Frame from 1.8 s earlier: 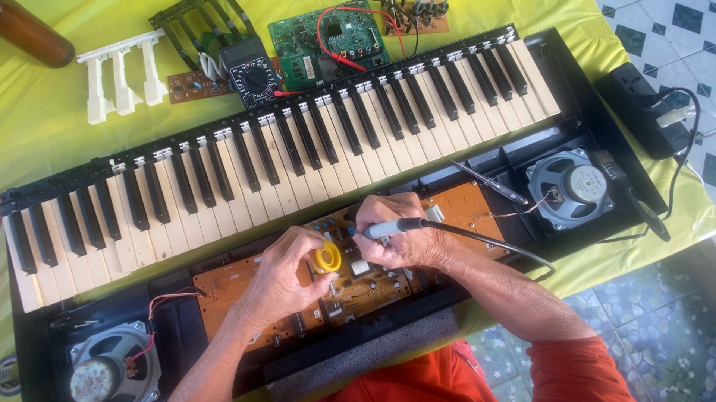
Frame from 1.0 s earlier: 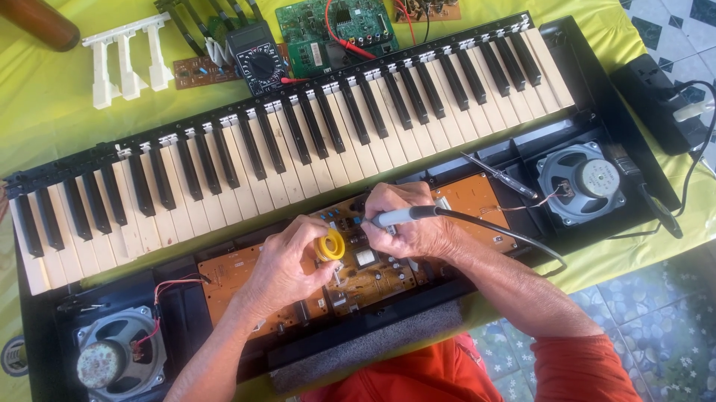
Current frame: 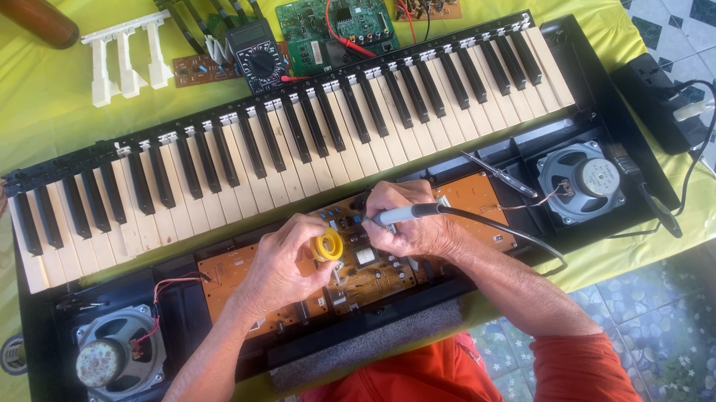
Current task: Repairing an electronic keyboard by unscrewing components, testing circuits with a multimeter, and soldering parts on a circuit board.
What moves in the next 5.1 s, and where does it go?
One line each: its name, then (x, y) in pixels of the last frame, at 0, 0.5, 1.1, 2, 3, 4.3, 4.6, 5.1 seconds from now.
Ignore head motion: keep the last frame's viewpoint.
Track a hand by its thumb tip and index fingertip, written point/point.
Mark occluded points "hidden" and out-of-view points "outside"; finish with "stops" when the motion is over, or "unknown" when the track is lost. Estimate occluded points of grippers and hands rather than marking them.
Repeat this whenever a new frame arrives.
white and grey soldering iron: (398, 214) (394, 218) (395, 213) (400, 210) (393, 215) (421, 158) (400, 179) (422, 215)
yellow solder wire spool: (327, 246) (329, 245) (329, 246) (330, 244) (331, 245) (338, 245) (344, 252) (344, 251)
left hand: (335, 261)/(327, 239) (335, 260)/(327, 241) (335, 260)/(327, 241) (336, 258)/(327, 239) (337, 259)/(328, 240) (345, 258)/(333, 233) (350, 266)/(339, 242) (352, 266)/(338, 242)
right hand: (366, 223)/(371, 217) (363, 225)/(368, 220) (365, 224)/(372, 216) (367, 220)/(374, 214) (363, 223)/(370, 219) (385, 180)/(387, 166) (377, 198)/(376, 184) (381, 228)/(394, 219)

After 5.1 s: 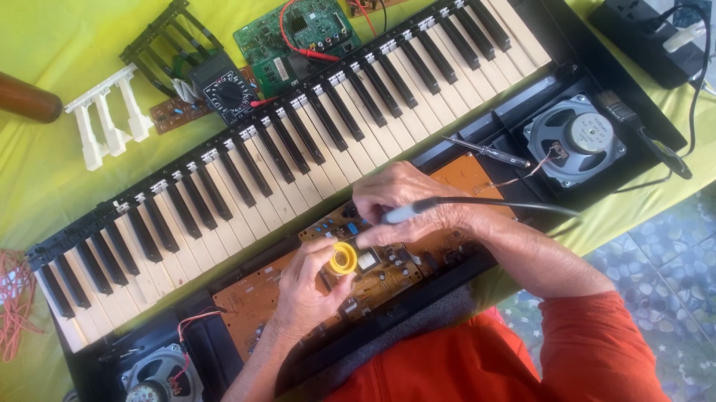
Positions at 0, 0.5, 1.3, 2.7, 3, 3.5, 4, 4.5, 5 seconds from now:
white and grey soldering iron: (403, 213) (419, 183) (427, 170) (415, 177) (418, 182) (422, 175) stops
right hand: (362, 236)/(378, 222) (372, 188)/(372, 192) (372, 186)/(364, 187) (373, 189)/(368, 203) (373, 209)/(381, 203) (376, 196)/(386, 200) (380, 188)/(399, 191) (381, 186)/(403, 186) (377, 192)/(401, 190)

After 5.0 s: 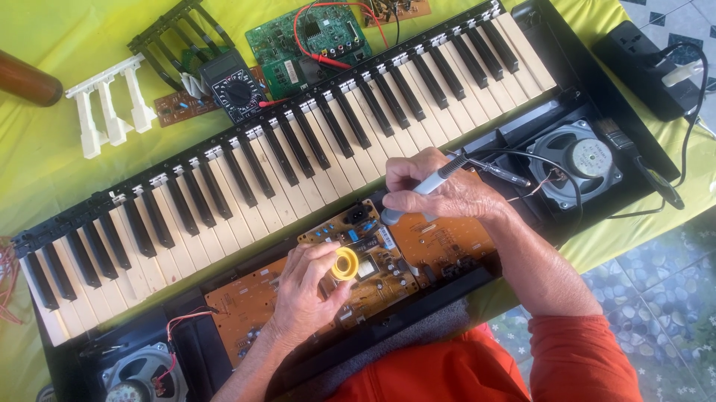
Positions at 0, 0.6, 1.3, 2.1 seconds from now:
white and grey soldering iron: (428, 184) (425, 191) (418, 168) (415, 171)
right hand: (384, 203)/(408, 201) (404, 226)/(387, 213) (394, 190)/(385, 193) (388, 196)/(382, 199)

